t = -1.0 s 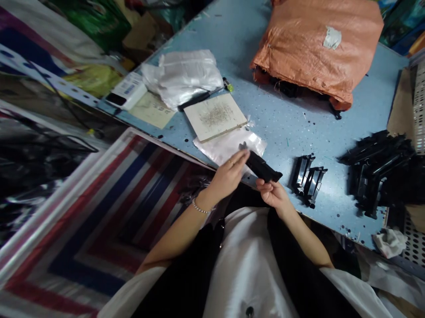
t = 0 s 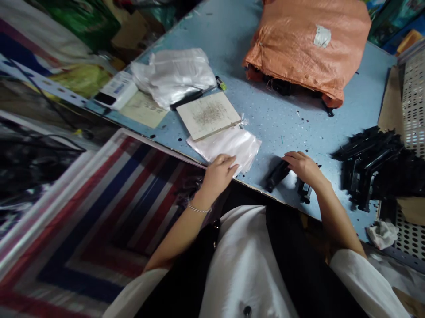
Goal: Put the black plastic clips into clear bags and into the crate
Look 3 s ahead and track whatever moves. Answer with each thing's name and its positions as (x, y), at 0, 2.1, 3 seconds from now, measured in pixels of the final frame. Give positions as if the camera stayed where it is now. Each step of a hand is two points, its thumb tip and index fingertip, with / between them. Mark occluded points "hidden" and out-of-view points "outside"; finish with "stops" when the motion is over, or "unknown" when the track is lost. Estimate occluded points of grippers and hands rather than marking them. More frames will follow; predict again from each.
black plastic clip: (306, 189) (292, 186) (261, 173)
left hand: (235, 167)/(236, 166) (237, 176)/(239, 179) (236, 160)/(243, 145)
right hand: (289, 165)/(280, 160) (303, 187)/(304, 183) (268, 182)/(267, 186)

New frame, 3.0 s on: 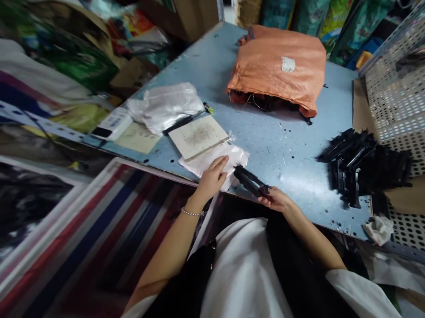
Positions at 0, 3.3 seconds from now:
left hand: (226, 172)/(231, 157) (215, 198)/(216, 198)
right hand: (259, 190)/(259, 194) (291, 138)/(295, 125)

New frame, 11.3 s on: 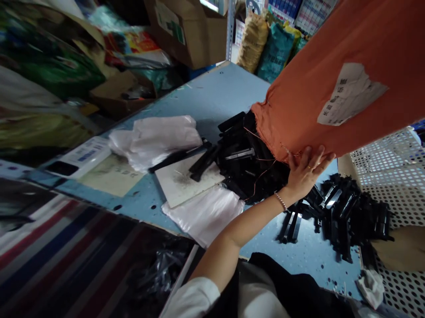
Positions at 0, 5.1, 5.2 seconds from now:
orange woven sack: (345, 93) outside outside
heap of black plastic clips: (247, 159) (268, 160) (268, 160)
left hand: (315, 170)/(332, 155) (279, 178)/(273, 173) (281, 182)/(274, 177)

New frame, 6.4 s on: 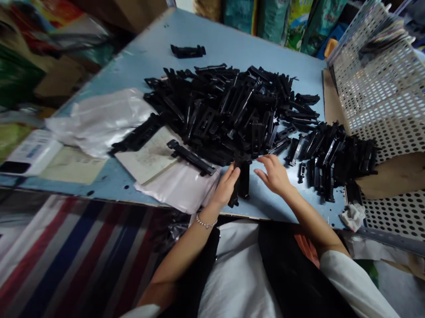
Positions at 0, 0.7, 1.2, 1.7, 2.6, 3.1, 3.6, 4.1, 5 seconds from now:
black plastic clip: (235, 185) (237, 189) (233, 192) (234, 196) (238, 192) (236, 186) hidden hidden (238, 193)
black plastic clip: (292, 150) (292, 150) (292, 150) (292, 150) (292, 150) (292, 150) (276, 164) (248, 186) hidden
left hand: (239, 167)/(242, 162) (242, 184)/(239, 167) (241, 187)/(238, 170) (240, 185)/(241, 173) (243, 181)/(242, 171) (240, 180)/(238, 171) (248, 178)/(252, 169) (252, 180)/(254, 180) unknown
right hand: (257, 167)/(257, 159) (248, 180)/(251, 181) (245, 178)/(251, 186) (245, 183)/(251, 182) (250, 173)/(254, 180) (256, 192)/(262, 201) unknown

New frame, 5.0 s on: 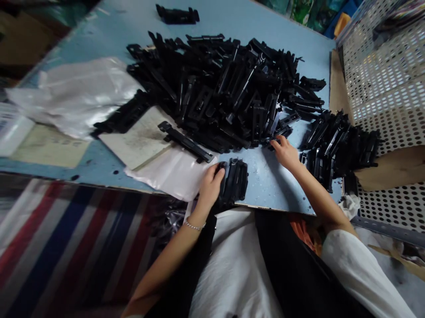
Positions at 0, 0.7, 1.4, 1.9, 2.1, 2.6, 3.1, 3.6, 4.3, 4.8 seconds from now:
black plastic clip: (280, 137) (247, 183) (245, 176) (232, 177) (216, 183) hidden hidden hidden hidden hidden
black plastic clip: (289, 120) (289, 120) (289, 120) (289, 120) (286, 123) (288, 153) (250, 174) (258, 174) (267, 183) (268, 188)
black plastic clip: (185, 142) (185, 142) (185, 142) (185, 142) (185, 142) (185, 142) (185, 142) (185, 142) (199, 146) (251, 175)
right hand: (277, 147)/(271, 144) (258, 174)/(258, 166) (255, 160)/(259, 167) (243, 196)/(251, 191) (280, 134)/(275, 130) (280, 157)/(288, 151) (260, 154)/(256, 159) (265, 197)/(271, 206) (261, 183)/(265, 183) (263, 160)/(263, 172)

